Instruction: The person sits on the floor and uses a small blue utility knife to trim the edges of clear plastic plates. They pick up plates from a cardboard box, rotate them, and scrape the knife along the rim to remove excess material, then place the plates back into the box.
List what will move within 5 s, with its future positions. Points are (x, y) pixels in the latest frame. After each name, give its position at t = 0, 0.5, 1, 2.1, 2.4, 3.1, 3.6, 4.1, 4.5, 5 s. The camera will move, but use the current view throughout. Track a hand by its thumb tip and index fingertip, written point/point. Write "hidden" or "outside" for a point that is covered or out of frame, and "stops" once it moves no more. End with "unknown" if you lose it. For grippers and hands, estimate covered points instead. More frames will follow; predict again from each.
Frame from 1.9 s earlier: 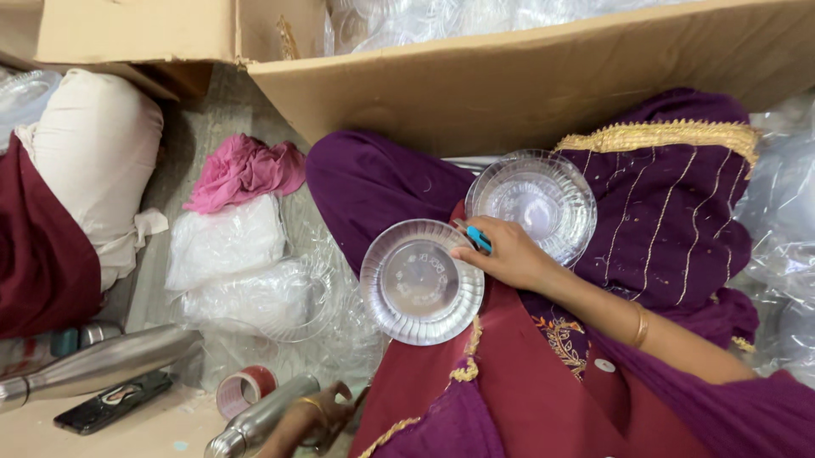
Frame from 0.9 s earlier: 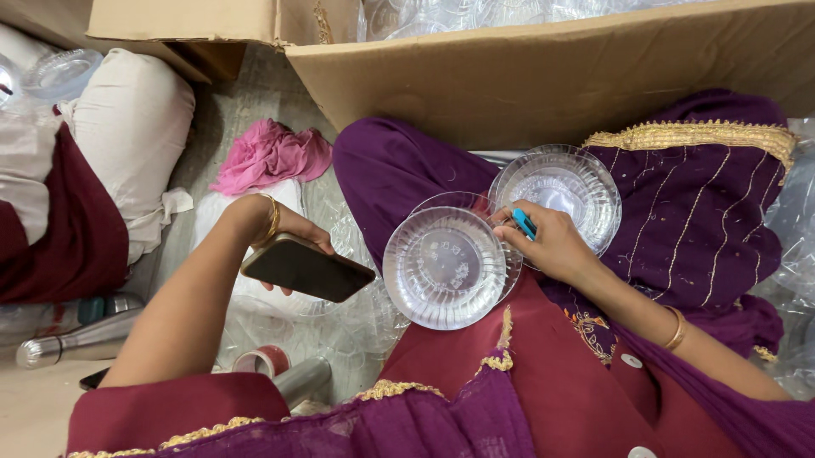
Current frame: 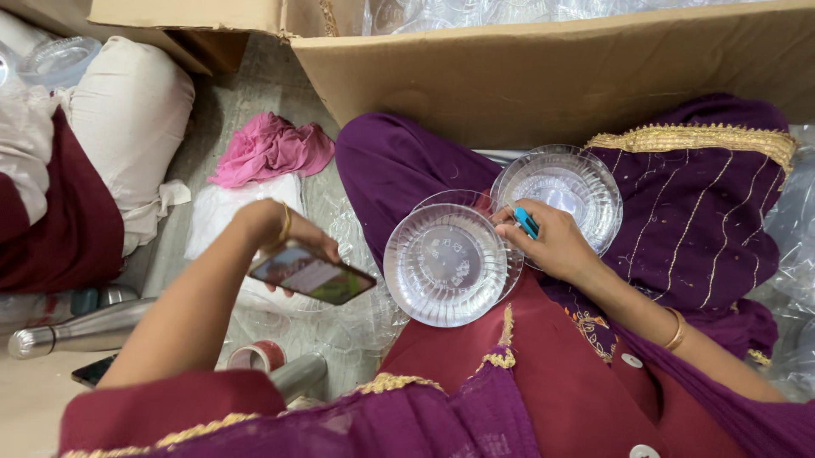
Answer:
small blue utility knife: (526, 221) (550, 213) (576, 236) (773, 207) (807, 220) (719, 244) (780, 227) (777, 228) (765, 217) (729, 225)
smartphone in a pale green case: (312, 275) (328, 358) (342, 425) hidden hidden hidden hidden hidden hidden hidden
clear plastic plate: (463, 248) (462, 221) (470, 219) (626, 136) (650, 163) (594, 125) (635, 146) (635, 142) (632, 133) (610, 131)
left hand: (344, 265)/(333, 280) (346, 425)/(331, 430) (337, 304)/(319, 318) (594, 183)/(602, 123) (605, 207)/(629, 149) (589, 189)/(584, 126) (605, 209)/(623, 153) (608, 203)/(621, 150) (610, 198)/(623, 145) (601, 196)/(604, 145)
right hand: (497, 227)/(498, 220) (521, 211)/(512, 209) (543, 209)/(529, 207) outside/(755, 158) (802, 176)/(776, 147) (743, 208)/(733, 181) (720, 305)/(763, 224) (710, 262)/(733, 236) (691, 287)/(739, 213) (674, 256)/(700, 224)

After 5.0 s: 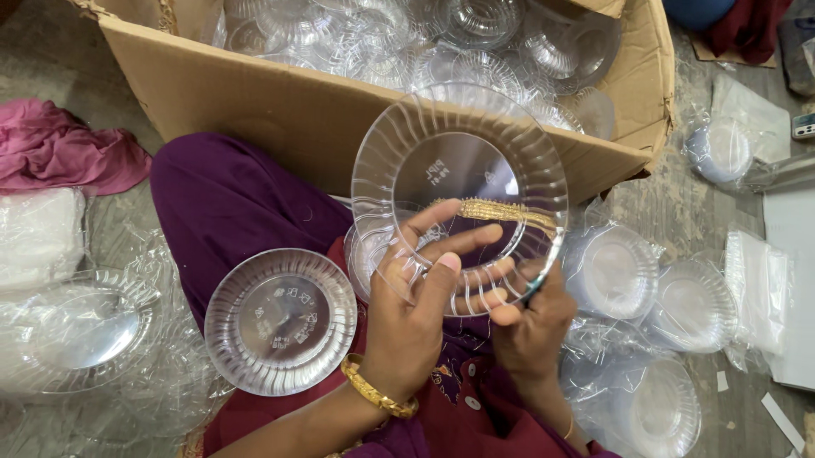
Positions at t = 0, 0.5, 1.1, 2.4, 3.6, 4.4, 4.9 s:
small blue utility knife: (535, 285) (510, 277) (513, 280) (540, 294) (540, 299) (511, 280) (498, 289)
clear plastic plate: (458, 198) (446, 191) (287, 319) (299, 312) stops
clear plastic plate: hidden hidden (407, 263) (478, 238) (453, 233) (420, 220) (454, 214)
left hand: (449, 255)/(451, 209) (443, 247)/(440, 202) (297, 253)/(289, 234) (409, 259)/(404, 190) (382, 252)/(368, 205) (411, 257)/(426, 206) (424, 259)/(410, 197)
right hand: (501, 311)/(515, 283) (491, 296)/(488, 256) (490, 263)/(497, 279) (531, 252)/(536, 245) (532, 260)/(514, 249) (499, 249)/(483, 247) (495, 260)/(492, 255)

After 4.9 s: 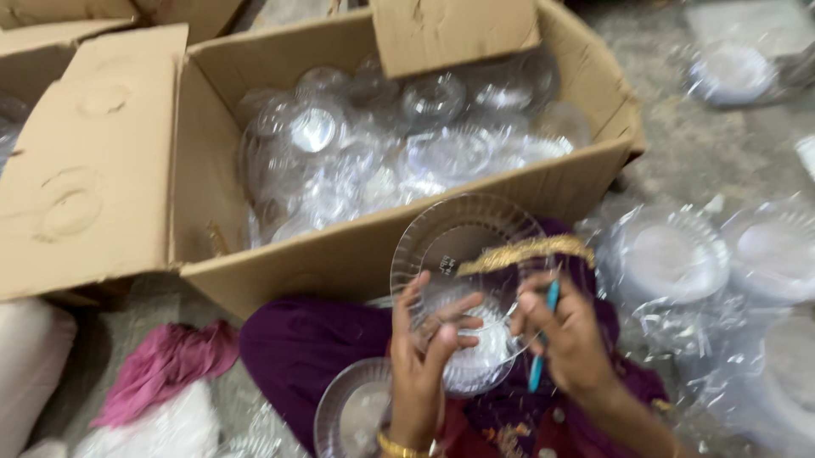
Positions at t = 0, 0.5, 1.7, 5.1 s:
small blue utility knife: (545, 326) (544, 303) (557, 260) (532, 310)
clear plastic plate: (474, 277) (448, 265) (457, 242) (374, 421)
left hand: (456, 334)/(428, 284) (445, 300)/(436, 269) (441, 281)/(441, 247) unknown
right hand: (528, 302)/(526, 296) (543, 283)/(522, 270) (526, 317)/(534, 247) (521, 317)/(518, 323)

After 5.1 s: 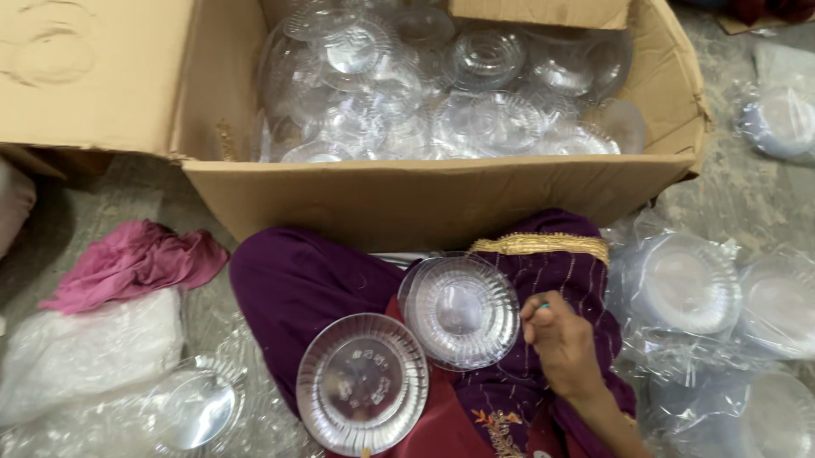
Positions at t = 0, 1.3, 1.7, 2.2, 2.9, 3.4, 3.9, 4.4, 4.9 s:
small blue utility knife: (544, 308) (500, 315) (520, 324) (574, 323) (555, 317) (556, 332) (589, 327) (572, 336) (591, 336)
clear plastic plate: (460, 310) (410, 293) (430, 265) (479, 287) (367, 380) stops
clear plastic plate: hidden hidden hidden hidden (461, 308) (459, 338) (481, 300) (479, 284) (498, 271)
right hand: (534, 312)/(523, 317) (468, 288)/(469, 287) (500, 287)/(499, 292) (545, 296)/(530, 293) (527, 314)/(534, 299) (522, 307)/(512, 298) (559, 293)/(549, 288) (548, 300)/(548, 288) (569, 298)/(573, 293)

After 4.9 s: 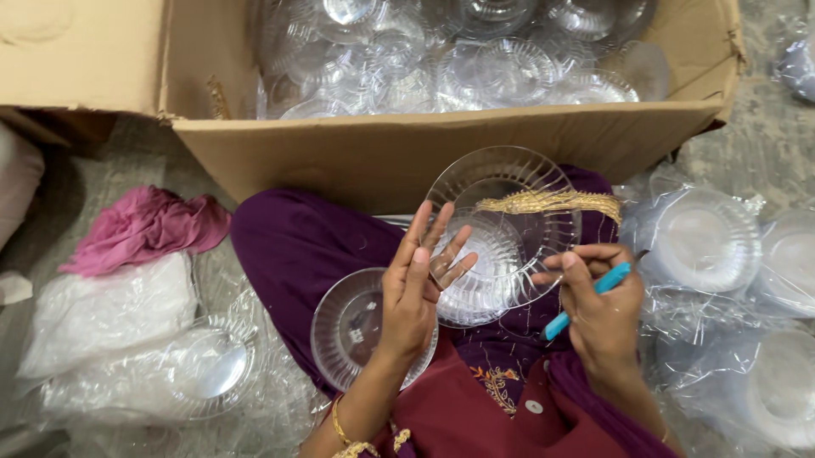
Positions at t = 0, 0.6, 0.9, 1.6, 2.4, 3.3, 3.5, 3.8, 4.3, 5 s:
small blue utility knife: (593, 294) (616, 276) (594, 263) (567, 272) (565, 261) (573, 253) (579, 249) (579, 253) (545, 267) (568, 253)
clear plastic plate: (500, 229) (503, 239) (462, 220) (482, 217) (485, 212) (488, 216) (489, 217) (491, 220) (473, 208) (487, 206)
left hand: (421, 248)/(425, 204) (445, 258)/(457, 223) (445, 256)/(459, 224) (470, 260)/(476, 225) (480, 254)/(481, 220) (477, 253)/(493, 231) (480, 255)/(494, 236) (483, 255)/(497, 237) (483, 247)/(488, 223) (494, 248)/(500, 222)
right hand: (572, 256)/(577, 251) (582, 240)/(581, 226) (596, 242)/(586, 217) (513, 312)/(544, 256) (508, 299)/(552, 253) (539, 293)/(558, 259) (540, 299)/(566, 247) (540, 291)/(553, 251) (494, 294)/(532, 253) (505, 291)/(552, 241)

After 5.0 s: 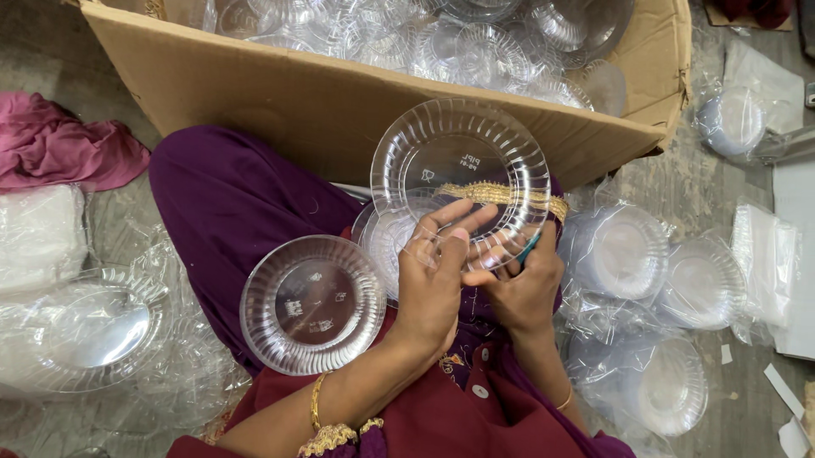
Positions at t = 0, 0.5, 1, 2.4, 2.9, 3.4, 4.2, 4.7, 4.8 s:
small blue utility knife: (530, 244) (539, 272) (550, 268) hidden (597, 271) (476, 276) (556, 281) (566, 283) (573, 282)
clear plastic plate: (460, 186) (470, 175) (460, 190) (442, 176) (315, 305) (327, 298) stops
clear plastic plate: hidden hidden hidden hidden (424, 248) (404, 264) (391, 227) (402, 233) (366, 199)
clear plastic plate: hidden hidden hidden hidden hidden (407, 268) (489, 244) (479, 225) (510, 206)
left hand: (461, 229)/(468, 205) (462, 230)/(483, 208) (454, 245)/(459, 205) (450, 228)/(449, 194) (362, 236)/(350, 191) (385, 216)/(392, 204) (321, 213)/(348, 188) (357, 210)/(364, 202) (308, 187)/(314, 165)
right hand: (467, 275)/(513, 232) (518, 259)/(531, 215) (523, 289)/(528, 256) (539, 253)/(516, 254) (565, 258)/(588, 246) (439, 265)/(444, 249) (561, 240)/(542, 223) (547, 244)/(550, 234) (554, 243)/(559, 233)

